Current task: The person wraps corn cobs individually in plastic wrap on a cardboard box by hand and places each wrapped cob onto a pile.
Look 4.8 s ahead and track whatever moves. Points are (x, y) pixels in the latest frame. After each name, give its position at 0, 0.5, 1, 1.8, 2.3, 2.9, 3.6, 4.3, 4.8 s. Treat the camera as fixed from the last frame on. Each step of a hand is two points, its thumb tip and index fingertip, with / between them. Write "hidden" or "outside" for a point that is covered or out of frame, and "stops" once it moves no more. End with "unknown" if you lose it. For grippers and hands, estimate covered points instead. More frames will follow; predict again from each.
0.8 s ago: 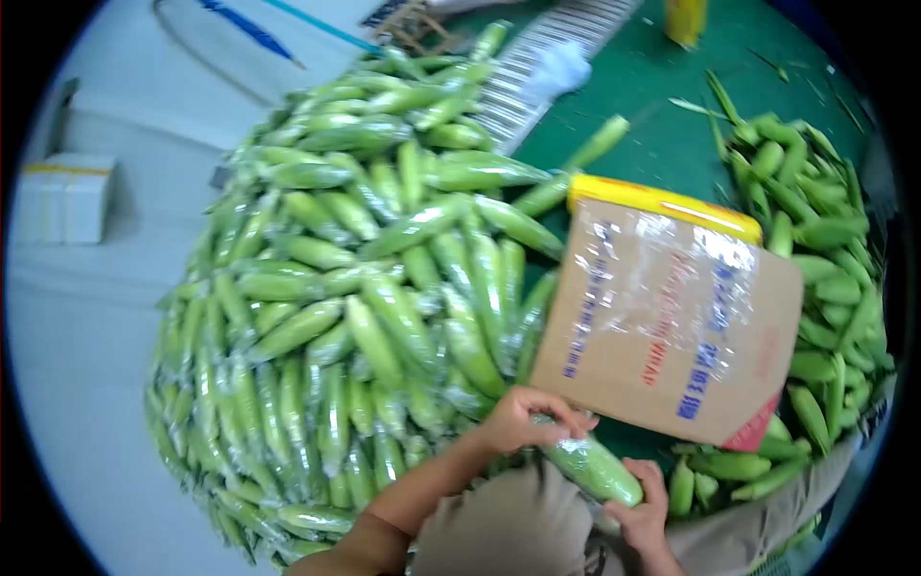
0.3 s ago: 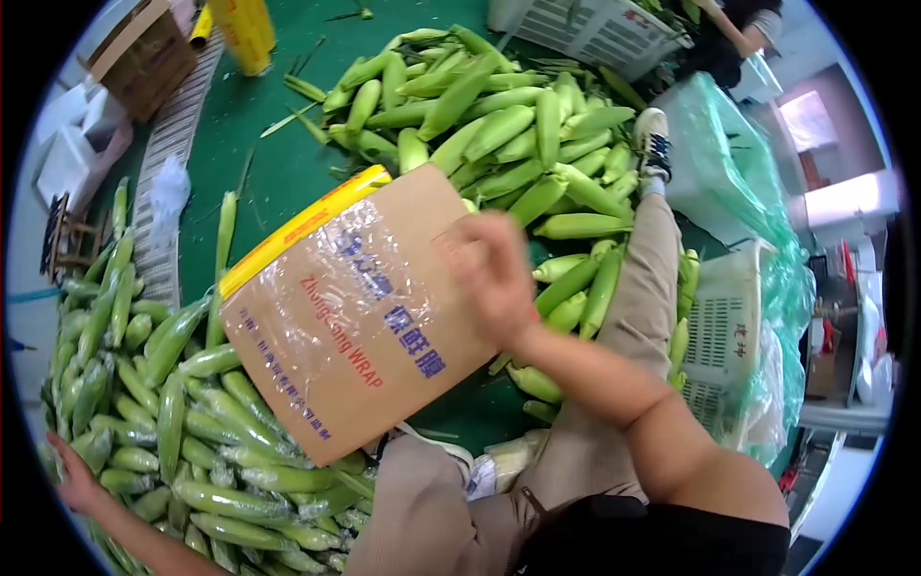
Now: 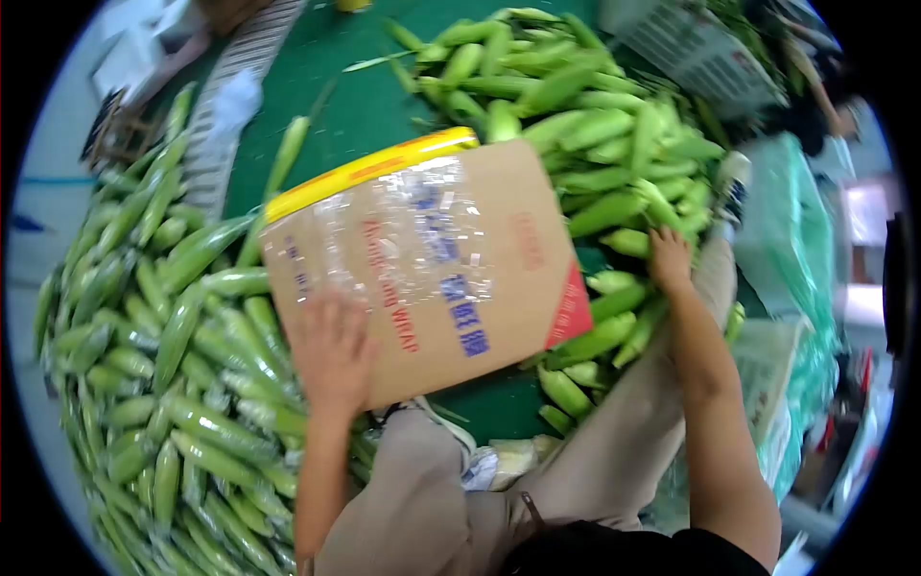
green corn cob: (661, 212) (580, 218) (387, 232) (346, 238) (383, 347) (336, 229) (420, 320) (481, 444) (808, 461)
clear plastic wrap sheet: (386, 230) (386, 230) (386, 230) (350, 280) (365, 261) (383, 214) (413, 320) (457, 415) (711, 345)
left hand: (357, 340)/(339, 302) (382, 352)/(360, 314) (373, 264)/(367, 208) (336, 329)/(306, 298) (328, 369)/(323, 347) (351, 267)/(352, 216) (391, 377)/(396, 324) (449, 439)/(463, 411) (750, 544)/(779, 531)
right hand: (653, 253)/(651, 231) (605, 266)/(604, 205) (504, 269)/(469, 224) (386, 262)/(382, 206) (426, 376)/(398, 314) (373, 267)/(365, 216) (357, 287)/(317, 249) (507, 475)/(495, 443) (793, 391)/(802, 418)

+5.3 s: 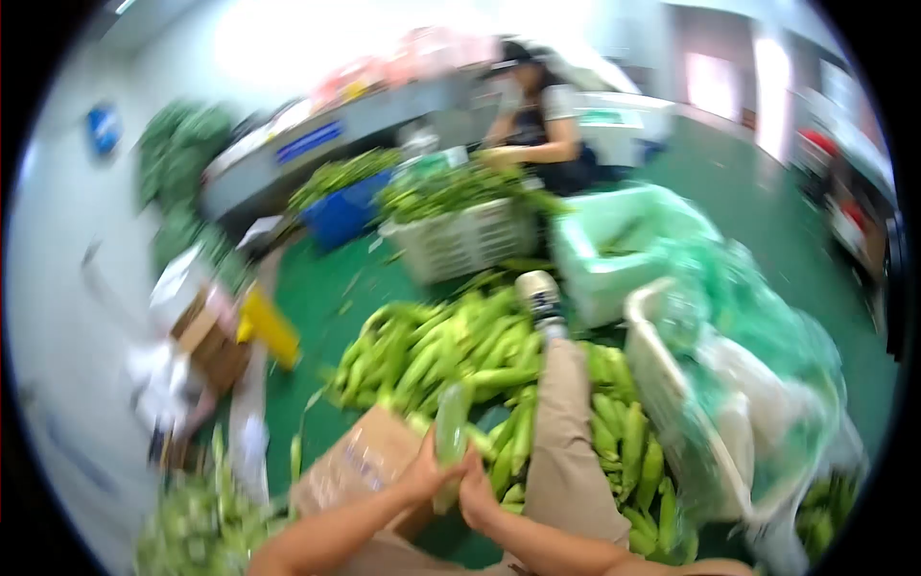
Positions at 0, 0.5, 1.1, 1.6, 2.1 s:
green corn cob: (450, 436) (356, 552) hidden hidden hidden
green corn cob: hidden hidden hidden (483, 437) (451, 396)
clear plastic wrap sheet: (450, 436) (356, 552) hidden hidden hidden
left hand: (466, 459)/(445, 417) (359, 557)/(347, 530) (292, 537)/(285, 522) (344, 563)/(345, 538) (338, 523)/(330, 506)
right hand: (475, 451)/(463, 444) (471, 490)/(469, 496) (457, 490)/(458, 490) (479, 455)/(485, 426) (441, 432)/(459, 399)

